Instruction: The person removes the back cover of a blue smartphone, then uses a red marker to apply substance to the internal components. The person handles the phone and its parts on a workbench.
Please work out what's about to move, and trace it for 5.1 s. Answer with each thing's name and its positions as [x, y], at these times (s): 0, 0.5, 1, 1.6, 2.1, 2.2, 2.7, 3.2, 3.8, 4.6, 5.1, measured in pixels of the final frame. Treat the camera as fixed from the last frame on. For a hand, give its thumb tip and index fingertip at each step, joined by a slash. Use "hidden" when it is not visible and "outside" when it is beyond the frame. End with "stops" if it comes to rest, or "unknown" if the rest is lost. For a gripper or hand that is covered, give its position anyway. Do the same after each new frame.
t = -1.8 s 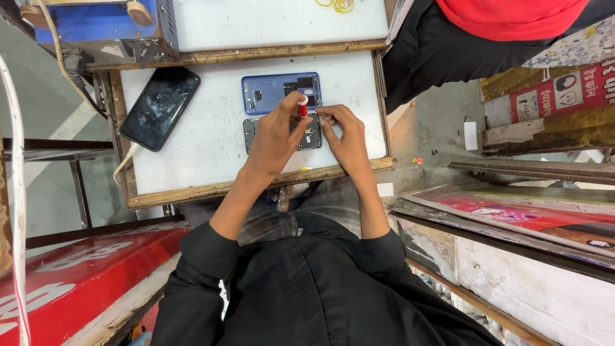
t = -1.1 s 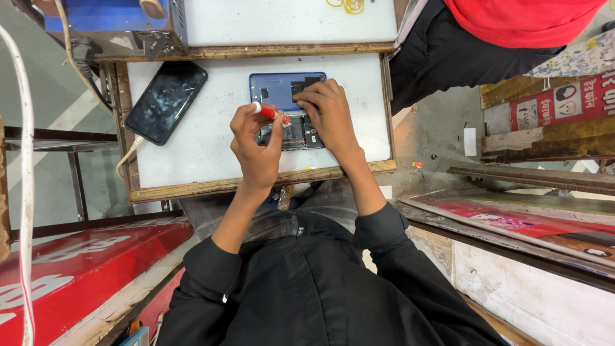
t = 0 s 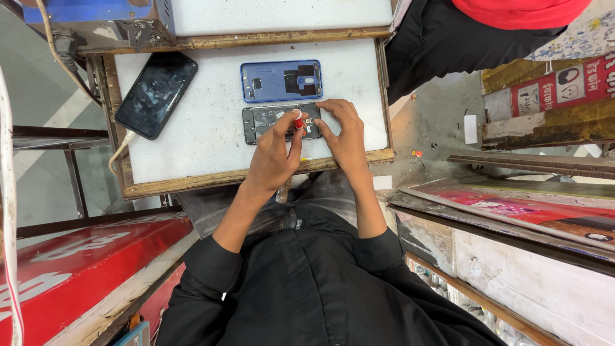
red precision screwdriver with white cap: [299, 123] [304, 126] [310, 131] [310, 122] [321, 129] [323, 134] [304, 125] [302, 123] [303, 128] [300, 125] [299, 121]
left hand: [301, 131]/[295, 111] [305, 136]/[301, 117] [308, 140]/[308, 126] [311, 134]/[308, 111] [313, 140]/[316, 120] [314, 139]/[319, 123] [310, 132]/[302, 108] [310, 129]/[299, 109] [310, 131]/[301, 109] [308, 133]/[297, 112] [303, 128]/[292, 109]
right hand: [315, 122]/[318, 104] [315, 123]/[318, 106] [314, 123]/[318, 108] [316, 124]/[317, 107] [319, 127]/[319, 107] [319, 127]/[319, 107] [317, 125]/[319, 109] [309, 140]/[309, 127] stops

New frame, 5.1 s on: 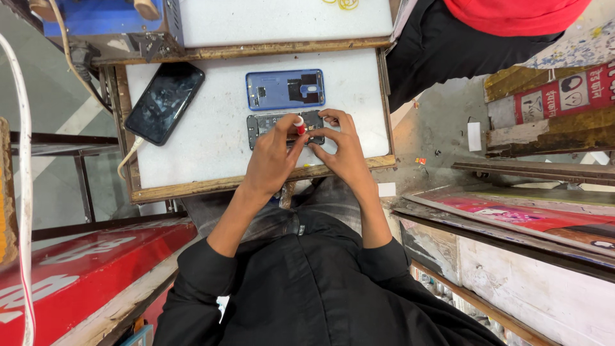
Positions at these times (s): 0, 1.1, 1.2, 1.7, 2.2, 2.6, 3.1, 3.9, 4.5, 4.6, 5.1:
red precision screwdriver with white cap: [301, 129] [284, 124] [297, 125] [314, 127] [322, 132] [332, 137] [334, 128] [343, 149] [332, 132] [333, 139] [335, 130]
left hand: [306, 136]/[294, 117] [291, 131]/[274, 116] [301, 132]/[287, 114] [318, 136]/[310, 116] [330, 142]/[328, 119] [332, 145]/[337, 119] [336, 140]/[343, 112] [331, 150]/[345, 130] [336, 145]/[339, 119] stops
right hand: [311, 149]/[309, 134] [323, 126]/[320, 111] [327, 133]/[324, 120] [328, 134]/[324, 124] [331, 139]/[328, 126] [332, 143]/[330, 131] stops

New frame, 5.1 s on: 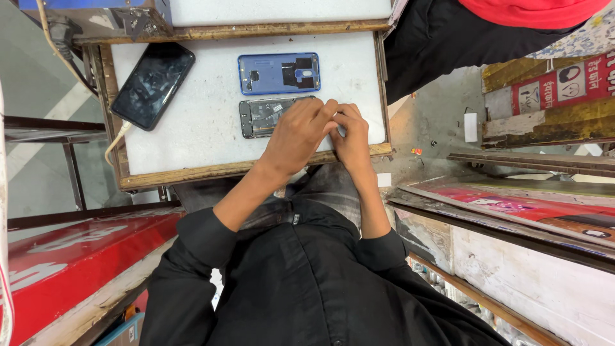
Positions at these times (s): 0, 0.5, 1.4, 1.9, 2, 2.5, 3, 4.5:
red precision screwdriver with white cap: [333, 114] [324, 118] [314, 115] [325, 115] [323, 115] [320, 111] [274, 98] [318, 108]
left hand: [330, 130]/[338, 106] [326, 126]/[326, 102] [323, 123]/[314, 100] [327, 123]/[327, 97] [328, 124]/[327, 100] [327, 122]/[320, 96] [286, 107]/[262, 87] [319, 118]/[320, 99]
right hand: [330, 130]/[327, 117] [329, 127]/[325, 115] [327, 128]/[322, 117] [327, 129]/[324, 116] [327, 131]/[324, 116] [323, 133]/[325, 116] [300, 105]/[299, 98] [318, 131]/[325, 106]

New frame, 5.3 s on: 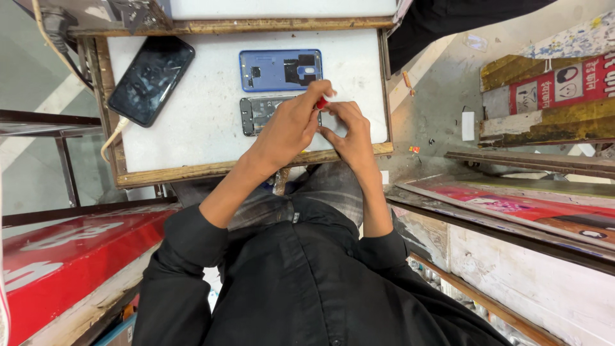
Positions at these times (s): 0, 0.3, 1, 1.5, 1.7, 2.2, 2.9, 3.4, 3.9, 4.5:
red precision screwdriver with white cap: [322, 102] [323, 99] [317, 103] [323, 106] [314, 99] [309, 101] [309, 99] [264, 86] [280, 87] [313, 95]
left hand: [323, 107]/[325, 80] [325, 107]/[324, 82] [321, 109]/[318, 85] [322, 110]/[321, 86] [320, 108]/[318, 84] [319, 108]/[310, 84] [317, 109]/[308, 84] [281, 95]/[254, 79] [287, 95]/[269, 72] [313, 104]/[313, 81]
right hand: [319, 128]/[324, 103] [319, 128]/[324, 101] [316, 129]/[322, 105] [320, 126]/[322, 105] [321, 124]/[322, 107] [321, 123]/[320, 105] [317, 123]/[319, 103] [297, 93]/[295, 86] [319, 96]/[319, 79] [312, 129]/[322, 97]

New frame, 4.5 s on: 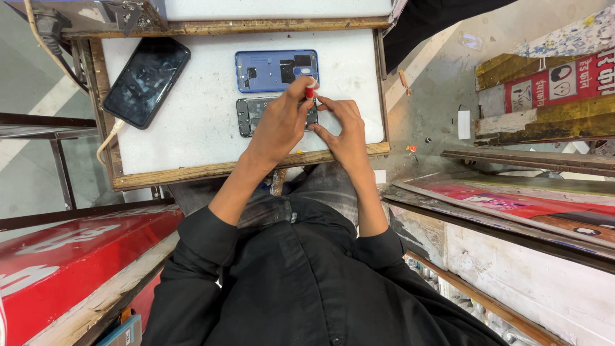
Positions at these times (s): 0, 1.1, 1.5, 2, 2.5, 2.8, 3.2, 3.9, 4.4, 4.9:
red precision screwdriver with white cap: [310, 93] [321, 94] [313, 92] [315, 91] [313, 88] [316, 91] [313, 92] [309, 87] [304, 86] [283, 81]
left hand: [310, 103]/[309, 79] [324, 100]/[323, 76] [320, 104]/[319, 79] [319, 100]/[315, 74] [320, 97]/[315, 69] [321, 98]/[317, 72] [321, 98]/[315, 73] [313, 100]/[308, 70] [310, 99]/[301, 69] [293, 90]/[271, 63]
right hand: [309, 128]/[319, 96] [315, 127]/[322, 97] [312, 128]/[320, 99] [318, 120]/[320, 103] [318, 119]/[321, 101] [321, 118]/[321, 100] [321, 119]/[319, 102] [318, 117]/[317, 98] [312, 119]/[315, 98] [305, 100]/[306, 92]

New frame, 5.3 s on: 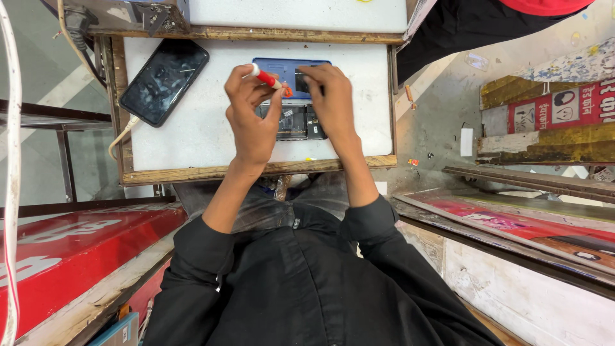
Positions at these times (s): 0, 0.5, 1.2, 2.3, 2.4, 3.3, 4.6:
red precision screwdriver with white cap: [269, 80] [321, 84] [332, 88] [327, 85] [333, 96] [327, 90] [312, 83]
left hand: [281, 89]/[254, 64] [324, 94]/[319, 67] [334, 99]/[338, 68] [336, 99]/[328, 72] [335, 103]/[335, 76] [335, 96]/[330, 70] [320, 90]/[304, 65]
right hand: [307, 80]/[302, 68] [320, 134]/[330, 111] [319, 134]/[329, 114] [322, 135]/[330, 115] [321, 135]/[329, 115] [329, 128]/[329, 115] [319, 107]/[321, 99]

